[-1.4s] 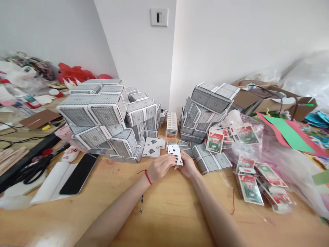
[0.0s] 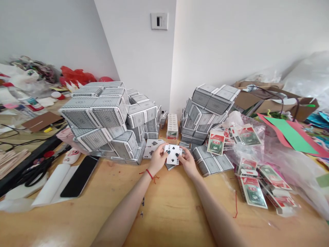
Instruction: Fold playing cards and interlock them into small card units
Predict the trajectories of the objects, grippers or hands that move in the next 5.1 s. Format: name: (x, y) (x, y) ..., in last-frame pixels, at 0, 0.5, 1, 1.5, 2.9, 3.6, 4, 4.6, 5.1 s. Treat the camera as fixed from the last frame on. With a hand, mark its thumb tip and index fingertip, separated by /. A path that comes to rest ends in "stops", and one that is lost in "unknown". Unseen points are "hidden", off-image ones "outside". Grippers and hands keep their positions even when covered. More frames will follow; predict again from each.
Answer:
left hand: (168, 154)/(169, 145) (168, 153)/(167, 149) (168, 154)/(166, 159) (168, 154)/(166, 160) (169, 157)/(167, 163) (172, 157)/(168, 163) (172, 157)/(168, 161) (170, 155)/(167, 159) (171, 155)/(169, 161)
right hand: (178, 155)/(179, 149) (177, 156)/(176, 153) (177, 156)/(176, 152) (177, 157)/(175, 153) (177, 158)/(176, 158) stops

